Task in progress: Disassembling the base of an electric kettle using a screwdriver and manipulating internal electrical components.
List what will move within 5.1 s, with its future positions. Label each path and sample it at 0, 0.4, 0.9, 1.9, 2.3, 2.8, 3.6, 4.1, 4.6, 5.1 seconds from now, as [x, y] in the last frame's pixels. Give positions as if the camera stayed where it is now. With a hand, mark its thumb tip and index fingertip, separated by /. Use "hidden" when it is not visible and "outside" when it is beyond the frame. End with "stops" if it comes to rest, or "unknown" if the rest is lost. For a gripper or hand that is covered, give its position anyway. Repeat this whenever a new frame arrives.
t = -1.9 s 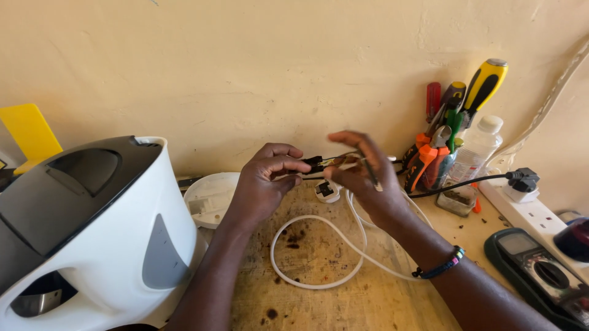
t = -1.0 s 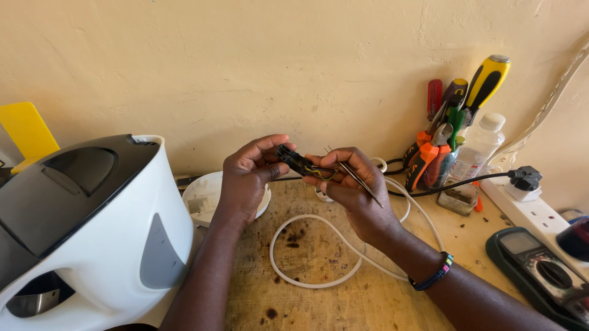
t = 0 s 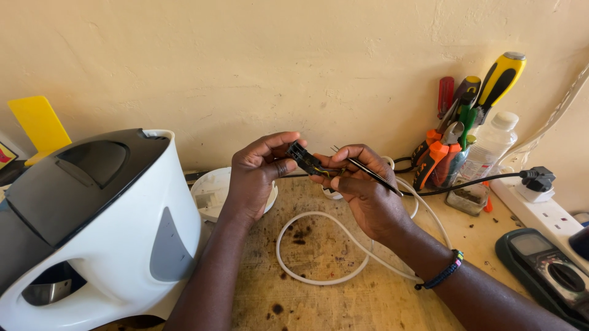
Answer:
black kettle connector with wires: [306, 159] [304, 159] [308, 161] [295, 157] [292, 152] [291, 152] [300, 155] [317, 169] [324, 172] [307, 204]
metal tweezers: [370, 173] [369, 173] [367, 180] [366, 190] [375, 176] [376, 175] [372, 183] [372, 176] [371, 174] [359, 198]
left hand: [300, 162]/[296, 133] [299, 162]/[296, 133] [299, 159]/[301, 133] [287, 156]/[293, 135] [284, 151]/[292, 129] [284, 150]/[290, 128] [292, 157]/[292, 130] [316, 175]/[313, 148] [323, 181]/[319, 148] [306, 169]/[303, 146]
right hand: [330, 182]/[335, 158] [330, 181]/[335, 158] [330, 177]/[336, 153] [322, 169]/[320, 165] [332, 159]/[326, 158] [333, 159]/[328, 156] [325, 172]/[329, 165] [327, 174]/[332, 168] [326, 176]/[333, 167] [321, 180]/[325, 178]

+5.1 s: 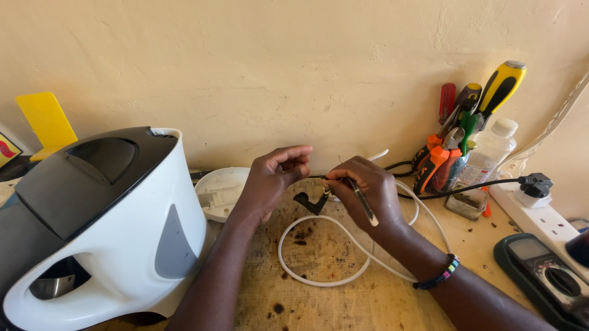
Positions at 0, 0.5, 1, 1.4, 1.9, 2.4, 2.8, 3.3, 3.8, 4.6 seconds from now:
black kettle connector with wires: [310, 203] [320, 186] [298, 161] [299, 160] stops
metal tweezers: [362, 199] [377, 187] [397, 156] [401, 173] [343, 180] [351, 182] [354, 181] [340, 192] [329, 204] [342, 180]
left hand: [310, 169]/[307, 146] [326, 192]/[314, 170] [305, 172]/[304, 153] [300, 162]/[305, 146] [315, 157]/[303, 153] [316, 155]/[305, 155] [315, 156]/[301, 155] [313, 155]/[300, 156] [314, 156]/[302, 156] [308, 153]/[302, 156]
right hand: [325, 180]/[329, 178] [340, 168]/[347, 166] [354, 155]/[357, 149] [351, 140]/[342, 156] [315, 176]/[313, 184] [318, 177]/[314, 184] [321, 180]/[318, 182] [319, 180]/[315, 187] [318, 185]/[319, 190] [320, 173]/[316, 180]

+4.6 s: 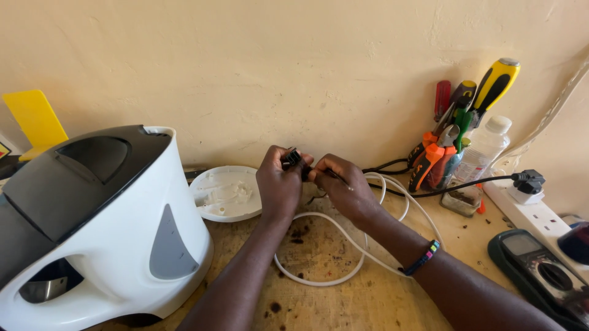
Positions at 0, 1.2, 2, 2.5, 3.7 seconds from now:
metal tweezers: [337, 177] [338, 183] [355, 170] [345, 179] [377, 174]
right hand: [314, 171]/[311, 178] [306, 173]/[304, 180] [317, 171]/[313, 170] [312, 177]/[311, 178] [333, 153]/[320, 155]

